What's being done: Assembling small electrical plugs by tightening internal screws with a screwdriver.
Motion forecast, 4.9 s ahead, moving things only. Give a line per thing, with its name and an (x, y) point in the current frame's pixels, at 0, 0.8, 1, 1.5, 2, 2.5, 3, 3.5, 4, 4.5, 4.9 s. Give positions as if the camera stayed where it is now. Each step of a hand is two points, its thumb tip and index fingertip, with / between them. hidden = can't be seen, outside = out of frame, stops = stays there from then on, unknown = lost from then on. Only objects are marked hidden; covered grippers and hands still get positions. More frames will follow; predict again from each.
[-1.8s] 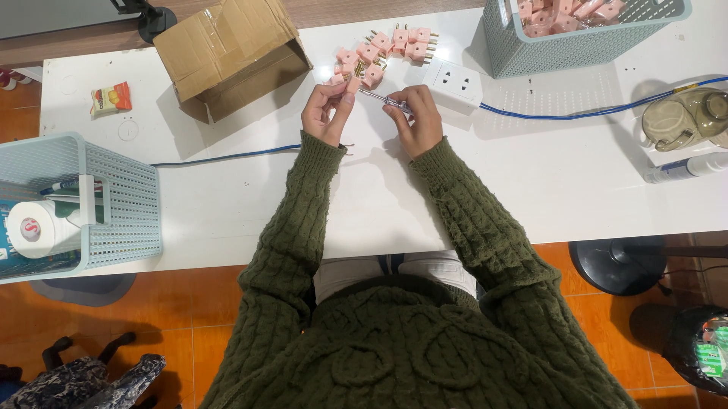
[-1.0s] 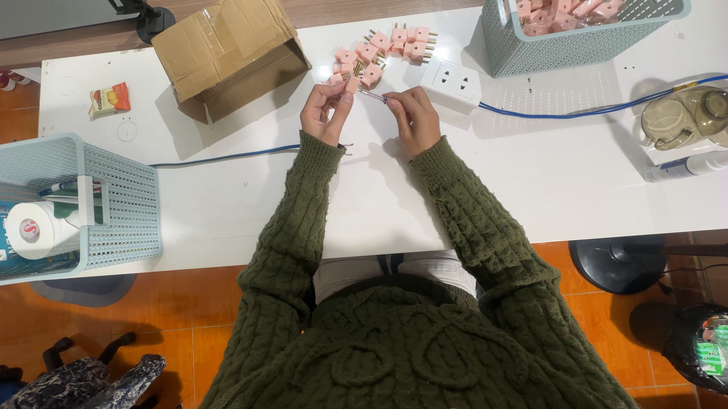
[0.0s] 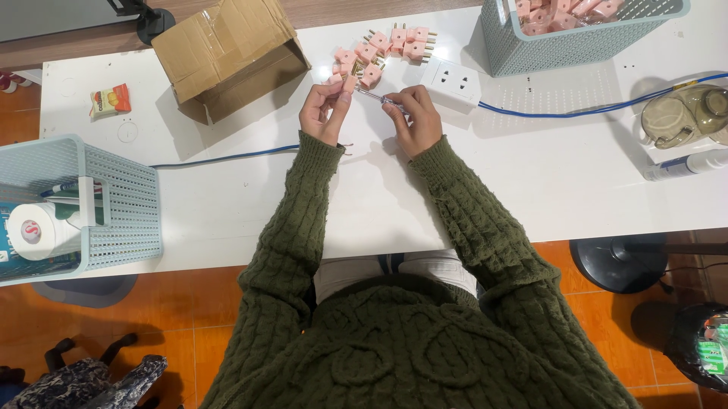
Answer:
clear-handled screwdriver: (384, 100) (382, 101) (384, 105) (384, 113) (384, 116) (379, 121) (381, 117) (378, 122) (387, 117) stops
pink two-pin plug: (349, 84) (348, 85) (348, 88) (347, 89) (345, 95) (345, 101) (331, 106) (329, 132) (288, 120) (243, 81) hidden
left hand: (349, 95)/(345, 88) (347, 96)/(342, 88) (348, 97)/(343, 90) (346, 99)/(342, 93) (344, 103)/(341, 97) (339, 108)/(340, 103) (324, 113)/(325, 106) (328, 141)/(320, 131) (278, 134)/(276, 123) (263, 107)/(240, 93) (264, 119)/(242, 101)
right hand: (385, 102)/(387, 99) (383, 106)/(386, 101) (384, 108)/(386, 102) (380, 116)/(383, 112) (380, 120)/(384, 113) (380, 123)/(380, 125) (377, 129)/(378, 127) (371, 119)/(367, 105) (286, 124)/(285, 118) (244, 80)/(250, 83) (249, 87)/(245, 77)

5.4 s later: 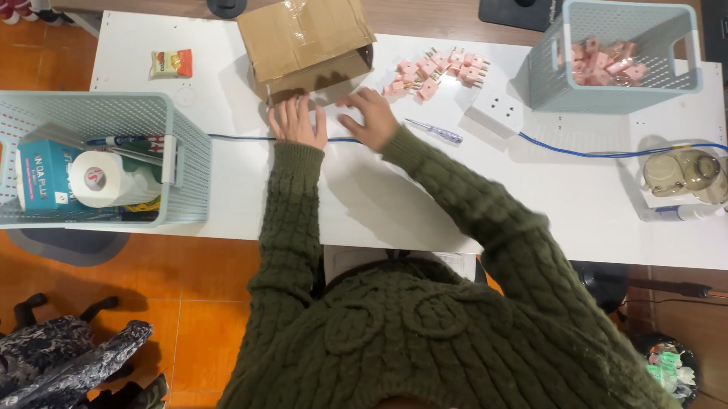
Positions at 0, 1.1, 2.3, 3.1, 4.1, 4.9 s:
left hand: (318, 109)/(307, 97) (381, 143)/(377, 142) (394, 137)/(392, 121) (407, 155)/(408, 138) (381, 137)/(373, 144) (391, 149)/(388, 149)
right hand: (338, 115)/(341, 107) (405, 149)/(405, 149) (402, 149)/(406, 150) (397, 147)/(400, 148) (401, 148)/(405, 147) (405, 146)/(407, 144)

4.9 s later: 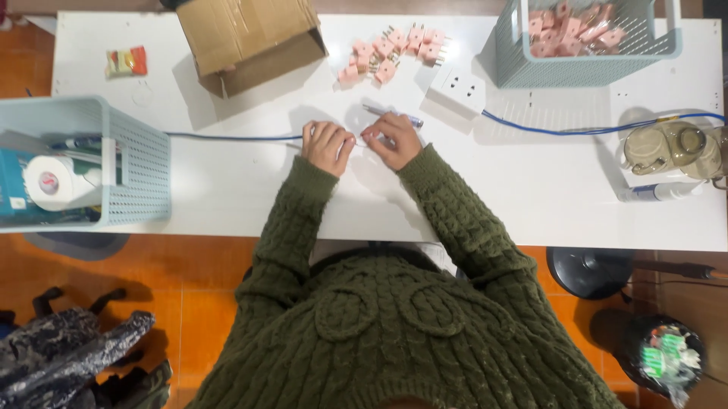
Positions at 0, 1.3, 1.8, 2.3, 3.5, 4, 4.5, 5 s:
clear-handled screwdriver: (392, 114) (392, 114) (392, 114) (392, 114) (392, 114) (389, 113) (388, 99) (417, 93)
pink two-pin plug: (348, 74) (348, 74) (348, 74) (348, 74) (348, 74) (348, 74) (342, 73) (368, 122)
blue cable with stripped end: (264, 137) (268, 142) (269, 141) (268, 141) (267, 141) (264, 132) (247, 132) (247, 132)
left hand: (353, 139)/(350, 139) (355, 141)/(351, 142) (354, 140)/(350, 142) (353, 140)/(349, 143) (350, 136)/(345, 139) (333, 116)/(330, 121) (348, 76)/(337, 67) (372, 130)/(365, 114)
right hand: (361, 136)/(364, 134) (362, 138)/(367, 139) (364, 138)/(366, 138) (364, 136)/(365, 136) (358, 145)/(361, 142) (389, 115)/(398, 102) (394, 105)/(397, 105) (409, 93)/(419, 90)

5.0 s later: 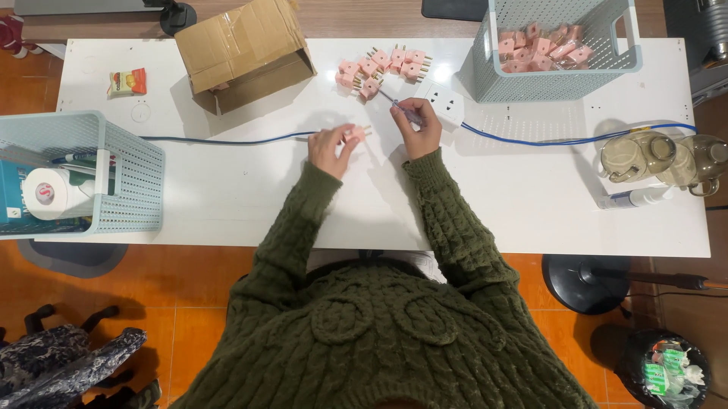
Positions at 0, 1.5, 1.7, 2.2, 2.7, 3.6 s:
clear-handled screwdriver: (402, 107) (395, 134) (395, 132) (385, 135) (377, 137) (387, 136)
pink two-pin plug: (355, 134) (363, 155) (362, 155) (359, 154) (358, 154) (361, 160)
left hand: (359, 141)/(352, 126) (370, 165)/(362, 144) (370, 164)/(362, 145) (369, 160)/(361, 141) (365, 158)/(361, 144) (368, 166)/(361, 155)
right hand: (391, 105)/(401, 102) (397, 125)/(409, 103) (397, 125)/(410, 101) (388, 132)/(396, 109) (382, 136)/(388, 114) (392, 137)/(399, 117)

